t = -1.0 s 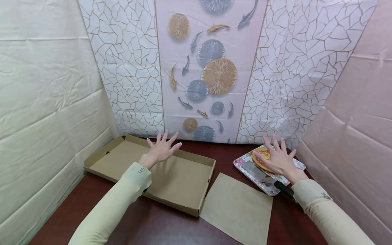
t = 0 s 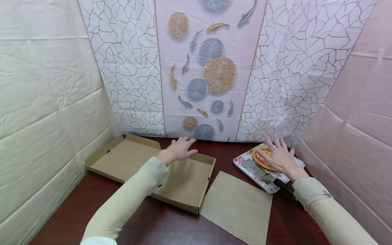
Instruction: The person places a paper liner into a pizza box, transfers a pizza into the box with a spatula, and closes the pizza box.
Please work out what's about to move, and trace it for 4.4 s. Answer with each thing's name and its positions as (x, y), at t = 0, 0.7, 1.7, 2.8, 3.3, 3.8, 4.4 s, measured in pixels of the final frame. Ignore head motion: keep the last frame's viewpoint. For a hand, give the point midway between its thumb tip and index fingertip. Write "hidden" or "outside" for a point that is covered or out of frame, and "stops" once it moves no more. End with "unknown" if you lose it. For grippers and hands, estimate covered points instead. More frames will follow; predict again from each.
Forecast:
left hand: (200, 145) (215, 153) (224, 164) (229, 174) (230, 178) (232, 179) (234, 176)

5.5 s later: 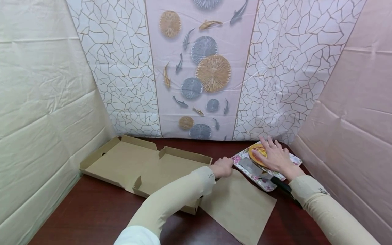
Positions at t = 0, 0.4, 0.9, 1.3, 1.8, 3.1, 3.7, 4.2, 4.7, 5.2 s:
brown paper liner: (239, 204) (241, 203) (244, 203) (249, 203) (248, 202) (240, 189) (234, 185) (229, 183) (224, 180) (220, 177)
left hand: (233, 168) (234, 167) (234, 169) (236, 169) (234, 168) (225, 160) (219, 157) (215, 156) (211, 154) (207, 152)

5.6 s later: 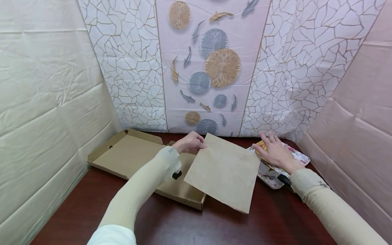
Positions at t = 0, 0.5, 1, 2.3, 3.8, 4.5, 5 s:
brown paper liner: (223, 171) (219, 169) (213, 169) (202, 167) (191, 167) (186, 168) (184, 167)
left hand: (210, 147) (206, 146) (201, 145) (190, 144) (180, 146) (176, 146) (174, 146)

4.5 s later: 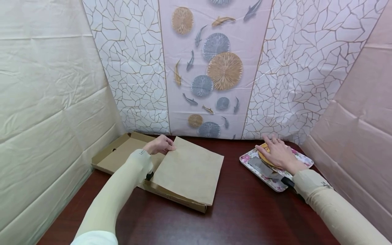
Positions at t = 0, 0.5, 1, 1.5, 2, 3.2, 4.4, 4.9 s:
left hand: (179, 149) (177, 148) (176, 147) (179, 149) (178, 151) (177, 153) (181, 156) (180, 162)

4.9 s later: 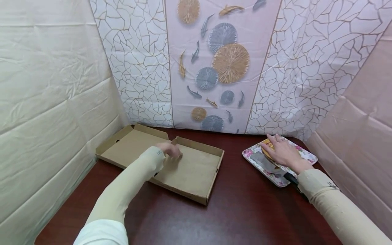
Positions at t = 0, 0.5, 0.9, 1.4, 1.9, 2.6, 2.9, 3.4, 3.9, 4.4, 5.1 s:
left hand: (183, 155) (183, 155) (183, 157) (182, 149) (179, 145) stops
right hand: (267, 139) (269, 140) (270, 140) (272, 140) (277, 147) (290, 172) (295, 179) (297, 179) (296, 179) (294, 179) (292, 177)

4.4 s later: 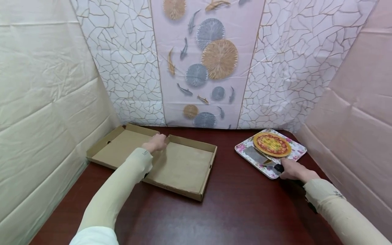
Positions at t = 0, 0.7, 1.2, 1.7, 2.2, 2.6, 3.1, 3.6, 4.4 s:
metal spatula with black handle: (268, 163) (270, 162) (269, 162) (269, 162) (269, 162) (270, 162) (270, 162) (268, 158) (258, 150)
left hand: (169, 143) (170, 142) (170, 142) (170, 141) (181, 141) (198, 140) stops
right hand: (284, 171) (283, 169) (281, 166) (282, 165) (282, 165) (283, 168) (284, 168) (281, 164) (272, 156)

